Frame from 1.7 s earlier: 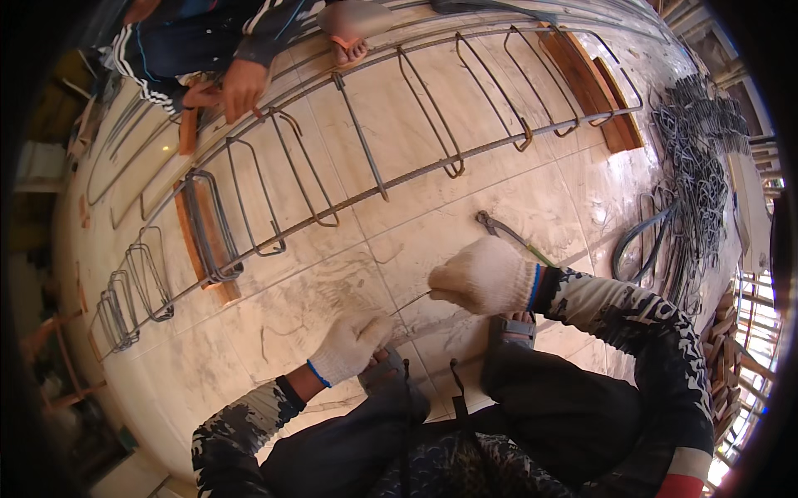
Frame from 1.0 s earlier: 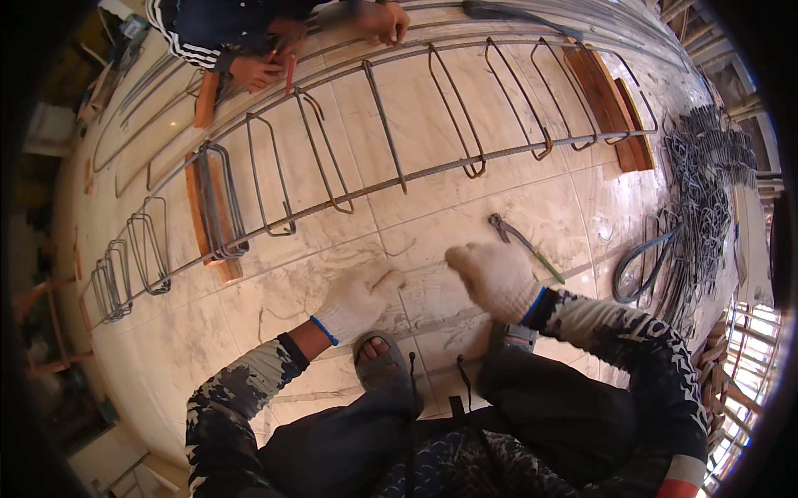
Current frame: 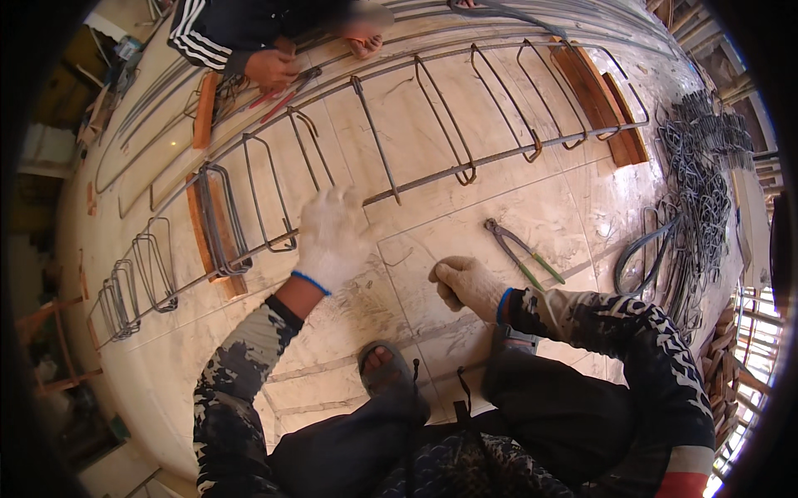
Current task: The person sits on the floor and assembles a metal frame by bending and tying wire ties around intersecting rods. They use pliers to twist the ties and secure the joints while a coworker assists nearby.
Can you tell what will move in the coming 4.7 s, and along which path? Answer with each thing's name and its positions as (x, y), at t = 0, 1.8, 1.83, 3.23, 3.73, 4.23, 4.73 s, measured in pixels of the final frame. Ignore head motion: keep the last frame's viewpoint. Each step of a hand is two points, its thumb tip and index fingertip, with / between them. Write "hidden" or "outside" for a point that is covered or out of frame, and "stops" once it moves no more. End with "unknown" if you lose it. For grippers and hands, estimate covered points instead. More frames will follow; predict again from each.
thin tie wire: (424, 249) (395, 213) (395, 213) (397, 193) (397, 192) (389, 201) (415, 195)
long rebar frame with stirrups: (378, 139) (371, 140) (371, 140) (377, 135) (378, 138) (373, 138) (406, 131)
left hand: (382, 215)/(360, 194) (390, 201)/(376, 196) (389, 200)/(377, 197) (401, 203)/(389, 195) (398, 202)/(387, 200) (394, 206)/(384, 201) (406, 204)/(395, 197)
right hand: (438, 274)/(431, 283) (404, 223)/(408, 222) (404, 221)/(408, 221) (412, 180)/(411, 182) (406, 178)/(410, 178) (399, 196)/(404, 191) (408, 188)/(409, 179)

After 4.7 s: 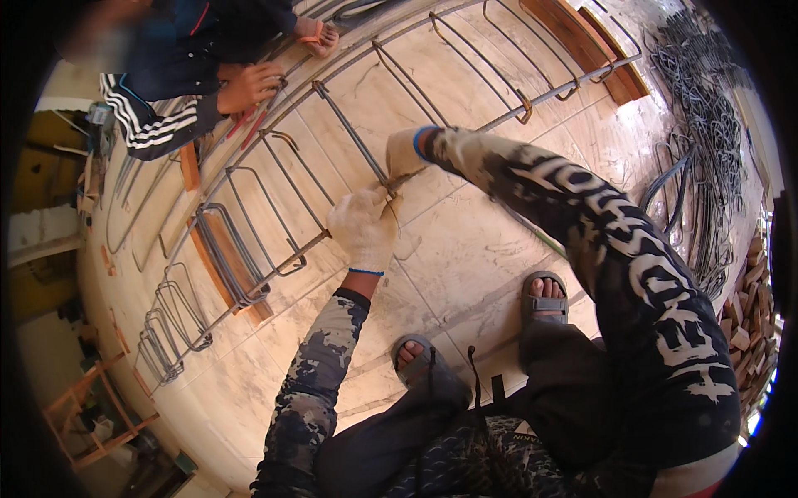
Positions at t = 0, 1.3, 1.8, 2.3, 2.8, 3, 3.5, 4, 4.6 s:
thin tie wire: (390, 190) (364, 201) (369, 205) (369, 205) (367, 205) (369, 204) (358, 208) (370, 199) (376, 187)
long rebar frame with stirrups: (353, 134) (325, 151) (326, 149) (327, 149) (327, 150) (330, 146) (321, 150) (324, 147) (324, 143)
left hand: (382, 204)/(367, 202) (366, 204)/(356, 198) (366, 207)/(348, 206) (364, 209)/(356, 206) (355, 207)/(348, 204) (357, 206)/(350, 203) (365, 211)/(352, 205) (371, 209)/(365, 202) (375, 199)/(373, 200)
right hand: (383, 184)/(382, 174) (373, 207)/(374, 203) (378, 209)/(384, 206) (382, 208)/(388, 205) (382, 206)/(390, 206) (382, 208)/(387, 205) (371, 213)/(383, 211) (373, 201)/(387, 199) (386, 183)/(398, 188)

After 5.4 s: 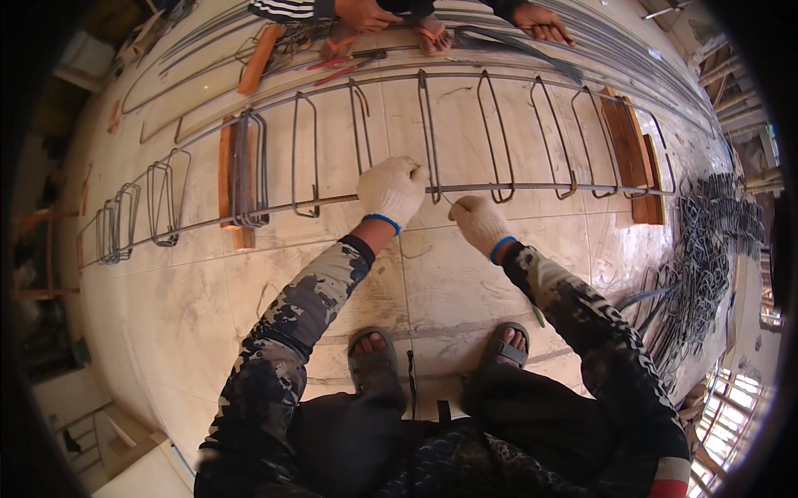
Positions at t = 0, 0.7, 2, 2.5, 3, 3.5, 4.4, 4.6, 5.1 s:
thin tie wire: (444, 198) (436, 187) (443, 166) (439, 205) hidden hidden hidden hidden hidden
long rebar frame with stirrups: (429, 133) (429, 133) (429, 133) (429, 133) (429, 133) (429, 133) (433, 136) (447, 136) (385, 143)
left hand: (425, 168)/(415, 172) (418, 182)/(410, 188) (437, 166)/(434, 168) (429, 180)/(425, 178) (395, 214)/(388, 205) (231, 245)/(209, 219) (236, 238)/(220, 234) (243, 239)/(226, 228) (239, 233)/(223, 235)
right hand: (452, 208)/(454, 214) (447, 184)/(456, 185) (450, 172)/(445, 172) (439, 230)/(444, 229) (448, 347)/(446, 336) (371, 269)/(366, 256) (329, 264)/(331, 249) (331, 267)/(334, 253) (274, 268)/(281, 255)

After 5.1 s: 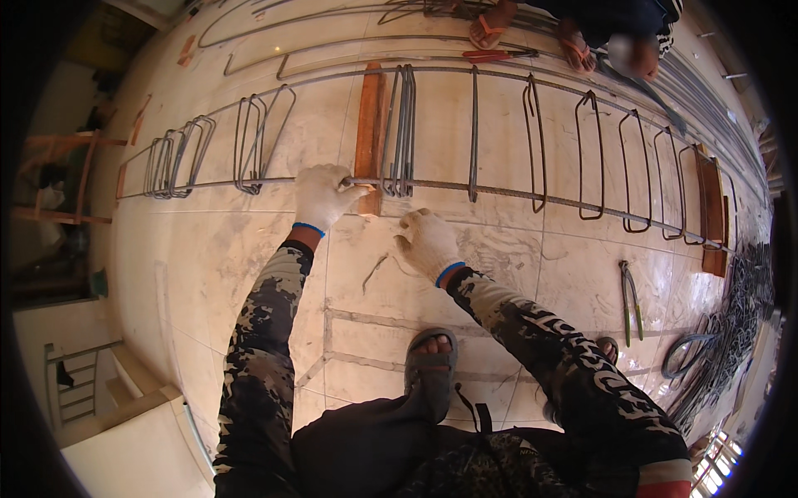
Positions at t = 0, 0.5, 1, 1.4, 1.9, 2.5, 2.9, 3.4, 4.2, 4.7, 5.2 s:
long rebar frame with stirrups: (537, 143) (536, 143) (538, 143) (536, 141) (503, 148) (506, 146) (502, 148) (508, 144) (505, 142) (509, 150) (538, 152)
reddish wooden support block: (369, 137) (369, 137) (369, 134) (364, 129) (390, 129) (395, 134) (393, 134) (390, 133) (391, 138) (386, 138) (378, 143)
left hand: (366, 191)/(343, 189) (363, 190)/(341, 186) (363, 190)/(345, 187) (369, 187)/(354, 166) (374, 192)/(367, 156) (369, 197)/(364, 159) (367, 199)/(363, 162) (367, 201)/(363, 161) (373, 194)/(364, 190) (370, 192)/(359, 186) (367, 199)/(348, 183)
right hand: (397, 239)/(406, 227) (363, 217)/(377, 209) (365, 217)/(378, 213) (390, 152)/(402, 147) (381, 78)/(387, 55) (383, 72)/(391, 63) (381, 72)/(390, 63) (399, 72)/(389, 60) (398, 72)/(391, 64) (397, 68)/(387, 59) (525, 93)/(505, 72)

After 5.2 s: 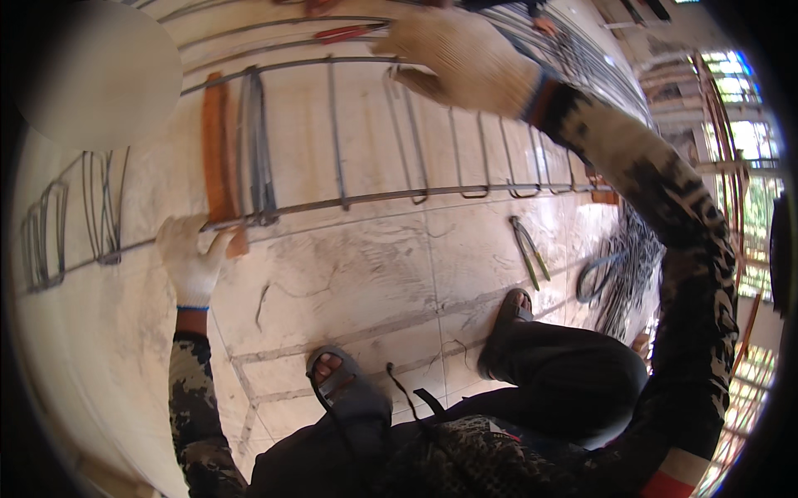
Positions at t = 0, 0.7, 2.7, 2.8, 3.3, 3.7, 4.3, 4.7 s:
thin tie wire: hidden hidden hidden hidden (451, 342) (457, 324) (466, 294) (455, 233)
long rebar frame with stirrups: (407, 133) (455, 125) (462, 137) stops
left hand: (224, 234)/(200, 223) (406, 205)/(380, 197) (409, 322)/(403, 305) (416, 312)/(406, 297) (424, 341)/(415, 330) (404, 366)/(393, 362) (460, 299)/(449, 297) (456, 182)/(441, 177)
right hand: (391, 73)/(366, 51) (452, 205)/(463, 184) (500, 262)/(505, 253) (516, 268)/(520, 255) (503, 295)/(505, 283) (498, 288)/(498, 278) (464, 303)/(458, 276) (449, 243)/(441, 249)

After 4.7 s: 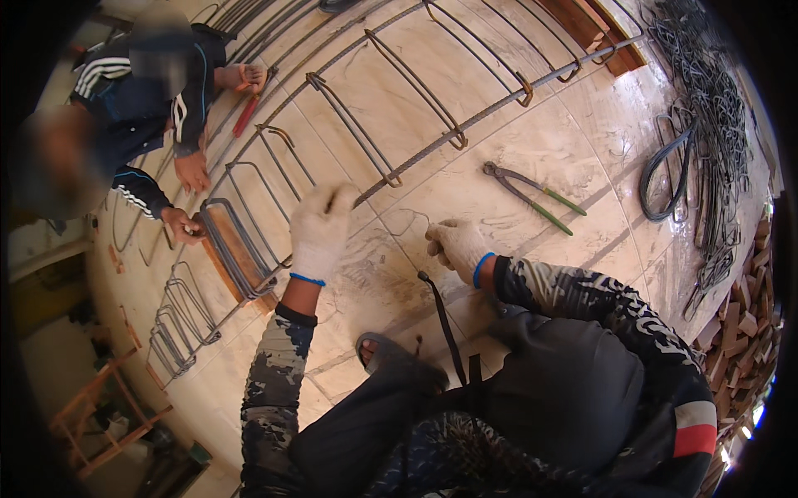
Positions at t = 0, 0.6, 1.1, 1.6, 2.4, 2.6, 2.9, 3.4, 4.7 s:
thin tie wire: (421, 220) (390, 189) (388, 197) (394, 198) (399, 195) (401, 196) (394, 187) (388, 183) (393, 189)
left hand: (350, 196)/(349, 192) (379, 180)/(376, 178) (378, 179)/(370, 176) (391, 186)/(377, 180) (389, 190)/(388, 193) (395, 189)/(387, 193) (399, 189)/(388, 193) (400, 193)/(383, 191) (401, 191)/(382, 187)
right hand: (428, 230)/(425, 237) (393, 196)/(388, 206) (398, 209)/(390, 208) (397, 212)/(391, 208) (420, 203)/(412, 201) (422, 203)/(412, 201) (419, 179)/(411, 178) (389, 163)/(389, 162) (417, 199)/(410, 184)

